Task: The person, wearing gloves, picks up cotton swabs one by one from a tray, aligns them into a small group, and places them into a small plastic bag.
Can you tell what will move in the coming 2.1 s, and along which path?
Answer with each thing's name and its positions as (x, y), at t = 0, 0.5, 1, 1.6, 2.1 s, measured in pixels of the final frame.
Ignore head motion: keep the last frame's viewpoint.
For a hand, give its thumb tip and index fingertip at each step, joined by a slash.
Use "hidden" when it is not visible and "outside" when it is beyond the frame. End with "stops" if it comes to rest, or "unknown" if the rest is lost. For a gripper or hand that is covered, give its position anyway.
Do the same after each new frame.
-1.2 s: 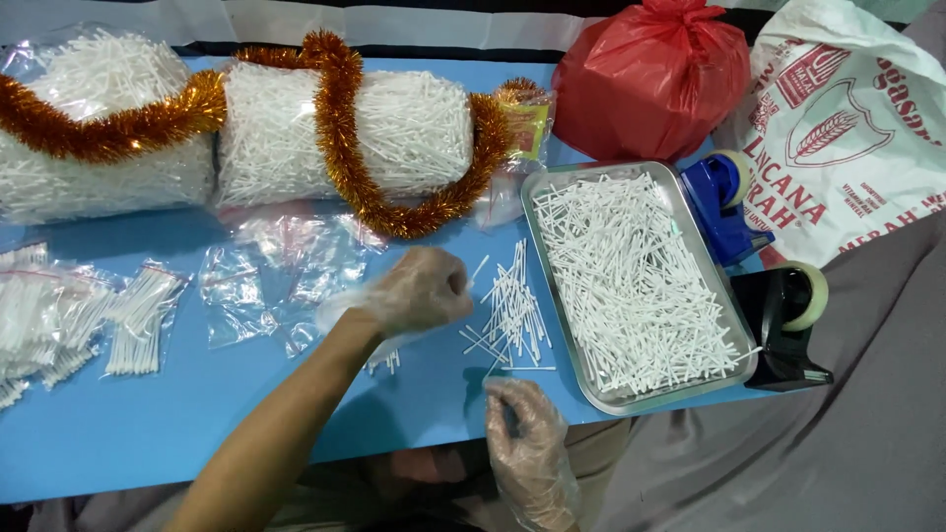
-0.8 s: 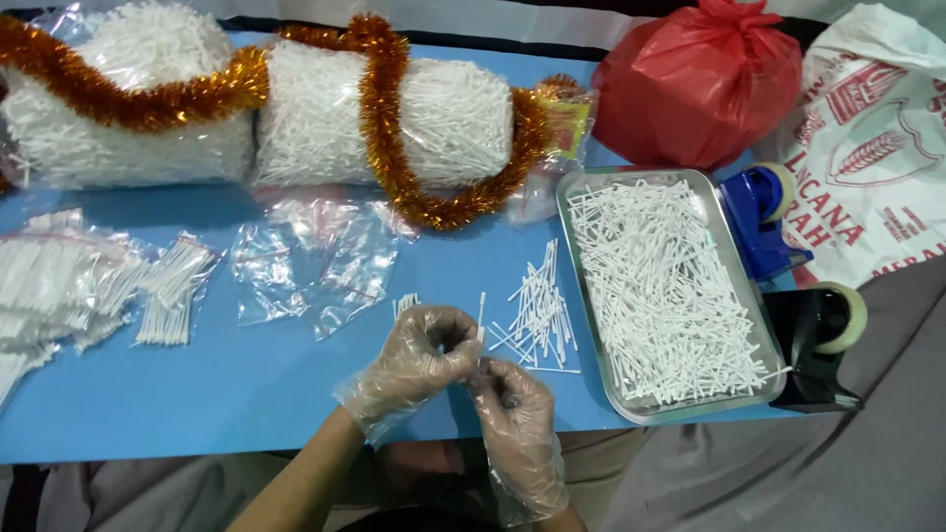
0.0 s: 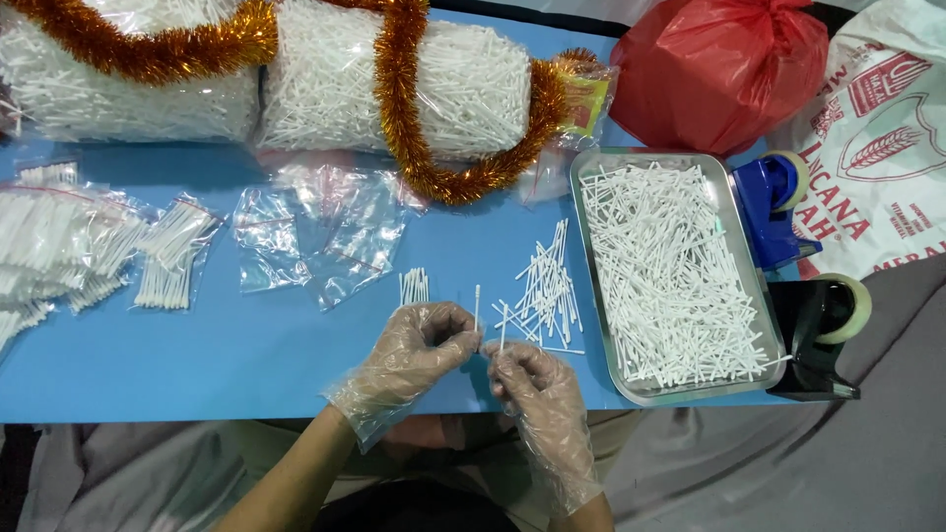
white cotton swab: (503, 334) (538, 340) (489, 335) (467, 347) (449, 324)
left hand: (477, 336)/(475, 350) (488, 352)/(489, 363) (490, 352)/(499, 348) (448, 356)/(448, 341) (421, 345)/(433, 348)
right hand: (497, 356)/(486, 354) (522, 341)/(520, 336) (489, 343)/(482, 329) (453, 347)/(449, 348) (447, 320)/(446, 315)

